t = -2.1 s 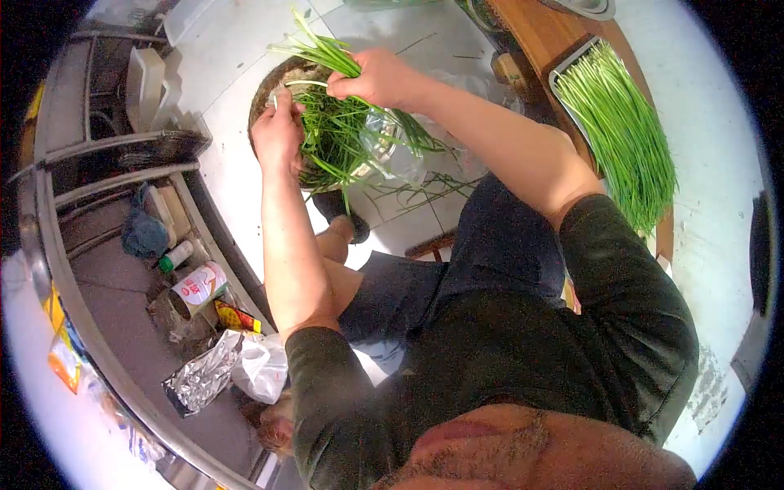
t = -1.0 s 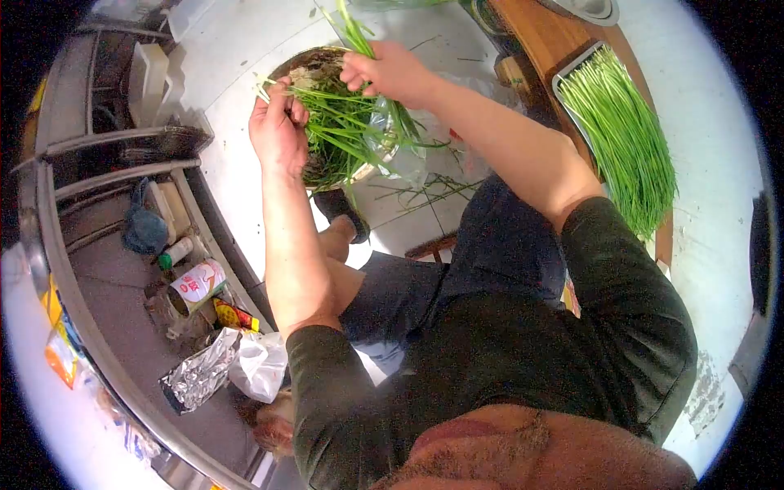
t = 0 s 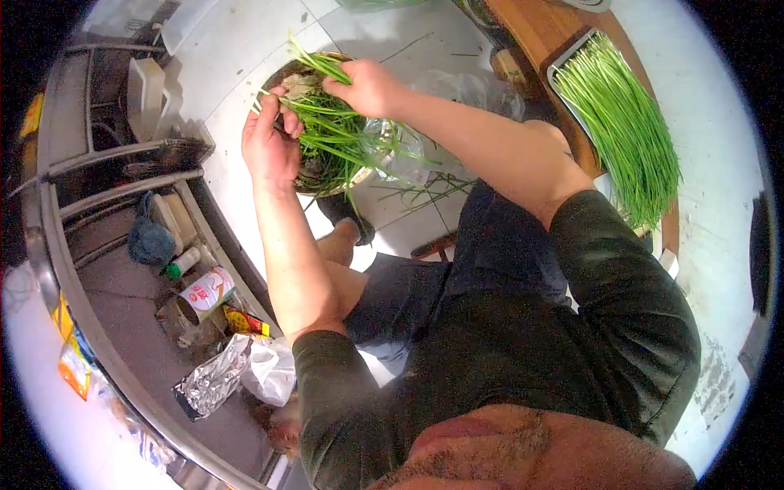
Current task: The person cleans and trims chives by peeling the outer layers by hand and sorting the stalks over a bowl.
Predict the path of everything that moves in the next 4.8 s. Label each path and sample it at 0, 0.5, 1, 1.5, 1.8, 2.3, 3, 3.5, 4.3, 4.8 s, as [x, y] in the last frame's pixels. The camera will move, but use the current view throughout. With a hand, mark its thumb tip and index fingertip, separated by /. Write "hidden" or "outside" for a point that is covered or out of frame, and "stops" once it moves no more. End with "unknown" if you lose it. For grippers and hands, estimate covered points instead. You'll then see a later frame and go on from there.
bunch of unpeeled chives: [333, 71] [327, 77] [322, 85] [324, 81] [330, 77] [329, 81] [323, 88] [325, 78] [334, 67] [331, 75]
bunch of peeled chives: [328, 129] [332, 139] [331, 141] [333, 143] [324, 148] [340, 142] [330, 141] [327, 149] [341, 139] [342, 146]
left hand: [269, 96]/[281, 90] [289, 94]/[292, 86] [282, 93]/[285, 94] [281, 88]/[287, 96] [248, 102]/[260, 109] [282, 90]/[294, 95] [247, 101]/[271, 96] [262, 93]/[272, 100] [288, 89]/[289, 97] [303, 88]/[306, 94]
right hand: [326, 90]/[329, 86] [315, 104]/[315, 101] [316, 113]/[321, 110] [319, 114]/[322, 109] [321, 109]/[323, 108] [323, 112]/[325, 110] [319, 111]/[317, 105] [317, 107]/[319, 105] [321, 91]/[326, 78] [320, 100]/[322, 90]

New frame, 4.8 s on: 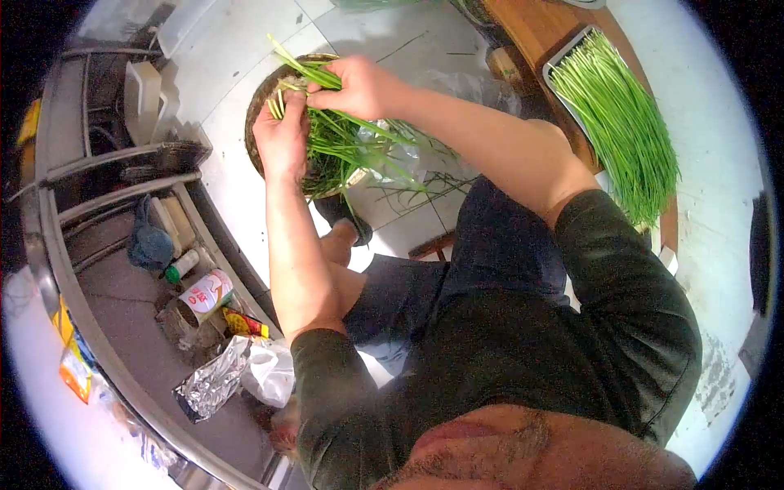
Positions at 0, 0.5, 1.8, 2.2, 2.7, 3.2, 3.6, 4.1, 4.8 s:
bunch of unpeeled chives: [325, 77] [330, 77] [327, 76] [327, 78] [330, 72] [323, 86] [323, 88] [333, 94] [325, 87]
left hand: [296, 91]/[300, 97] [256, 100]/[260, 107] [269, 96]/[280, 105] [262, 101]/[265, 110] [287, 93]/[298, 100] [254, 100]/[275, 106] [260, 95]/[277, 105] [279, 94]/[281, 103] [285, 91]/[289, 100]
right hand: [314, 102]/[317, 92] [319, 96]/[327, 92] [317, 102]/[329, 109] [317, 105]/[330, 112] [318, 98]/[318, 106] [315, 113]/[316, 125] [313, 113]/[316, 122] [313, 98]/[311, 111] [318, 108]/[322, 98]

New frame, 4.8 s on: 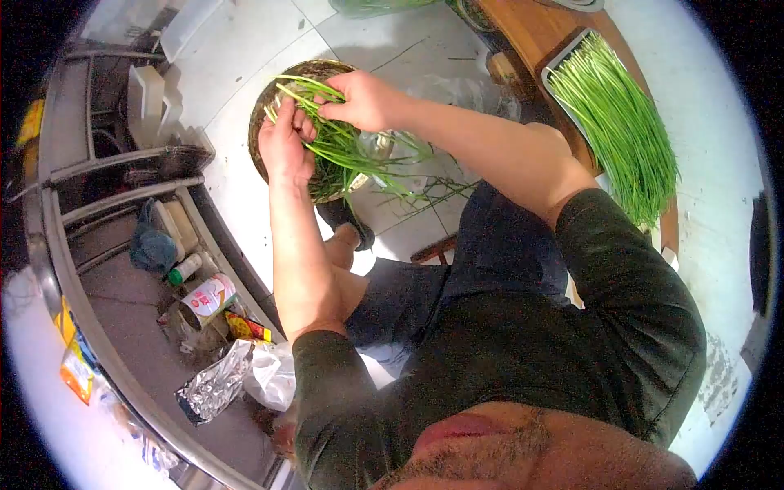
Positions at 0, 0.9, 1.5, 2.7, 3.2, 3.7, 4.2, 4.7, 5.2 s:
bunch of unpeeled chives: [328, 93] [343, 78] [347, 74] [332, 88] [337, 83] [338, 79] [341, 71] [335, 85] [340, 76]
bunch of peeled chives: [343, 154] [323, 166] [338, 159] [344, 160] [333, 163] [341, 162] [343, 163] [348, 166] [329, 167]
left hand: [289, 97]/[293, 106] [260, 107]/[264, 114] [275, 96]/[289, 101] [299, 97]/[305, 104] [270, 105]/[277, 105] [293, 96]/[299, 104] [298, 97]/[301, 108] [311, 103]/[313, 114] [264, 106]/[269, 115]
right hand: [321, 113]/[325, 104] [334, 105]/[335, 106] [337, 91]/[345, 86] [332, 104]/[342, 94] [332, 106]/[336, 100] [333, 104]/[336, 97] [327, 95]/[334, 97] [327, 110]/[331, 104] [333, 100]/[338, 97]

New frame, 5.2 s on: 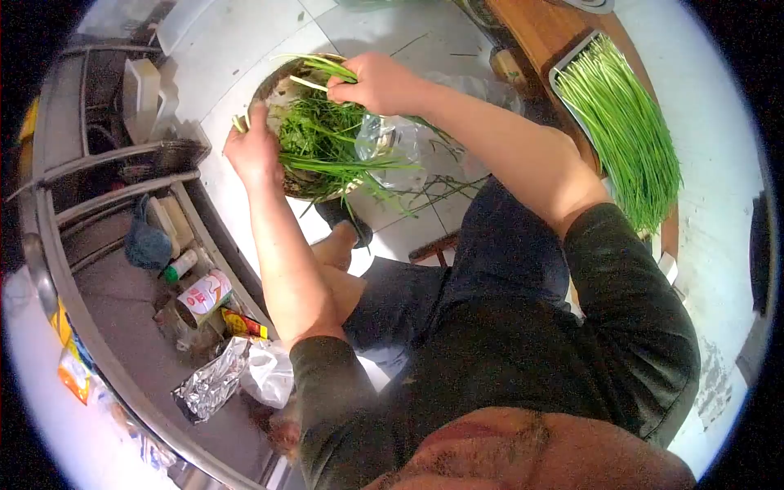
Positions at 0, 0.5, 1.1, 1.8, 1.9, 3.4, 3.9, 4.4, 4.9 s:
bunch of unpeeled chives: [341, 72] [334, 81] [338, 77] [336, 81] [337, 80] [333, 88] [314, 94] [320, 81] [325, 78]
bunch of peeled chives: [328, 167] [346, 166] [338, 165] [335, 157] [333, 158] [343, 156] [340, 156] [325, 155] [334, 160]
left hand: [260, 103]/[265, 112] [306, 94]/[310, 102] [273, 101]/[282, 106] [266, 98]/[271, 107] [260, 100]/[266, 109] [281, 91]/[292, 100] [285, 92]/[293, 93] [253, 100]/[259, 110] [270, 94]/[276, 96]
right hand: [333, 97]/[338, 94] [324, 105]/[329, 102] [325, 103]/[330, 110] [327, 107]/[332, 112] [327, 107]/[332, 112] [327, 119]/[327, 117] [315, 108]/[317, 118] [318, 91]/[317, 101] [324, 85]/[333, 98]

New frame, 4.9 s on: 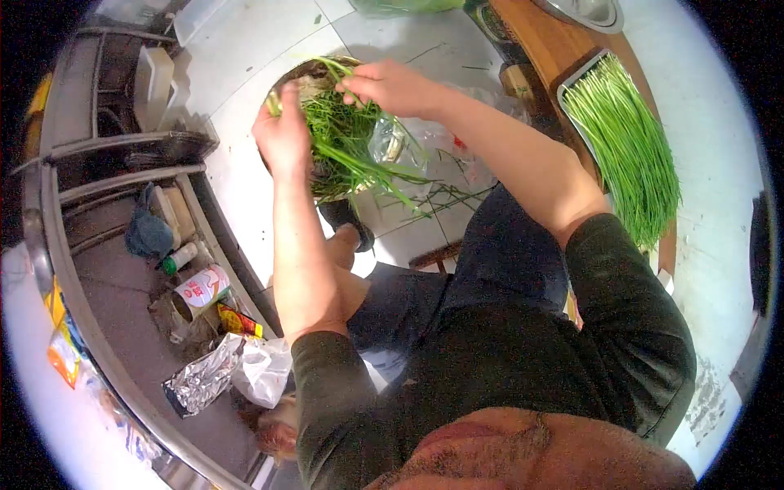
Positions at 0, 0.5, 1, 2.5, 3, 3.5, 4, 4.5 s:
bunch of unpeeled chives: [345, 78] [346, 103] [355, 106] [346, 100] [352, 74] [339, 92] stops
left hand: [290, 89]/[295, 92] [310, 87]/[315, 92] [324, 86]/[327, 91] [323, 92]/[324, 99] [275, 97]/[276, 106] [321, 85]/[321, 91] [312, 87]/[317, 94] [317, 89]/[321, 100]
right hand: [344, 85]/[351, 99] [338, 93]/[346, 98] [335, 91]/[342, 98] [343, 97]/[343, 90] [353, 79]/[355, 74] [337, 98]/[339, 93] stops

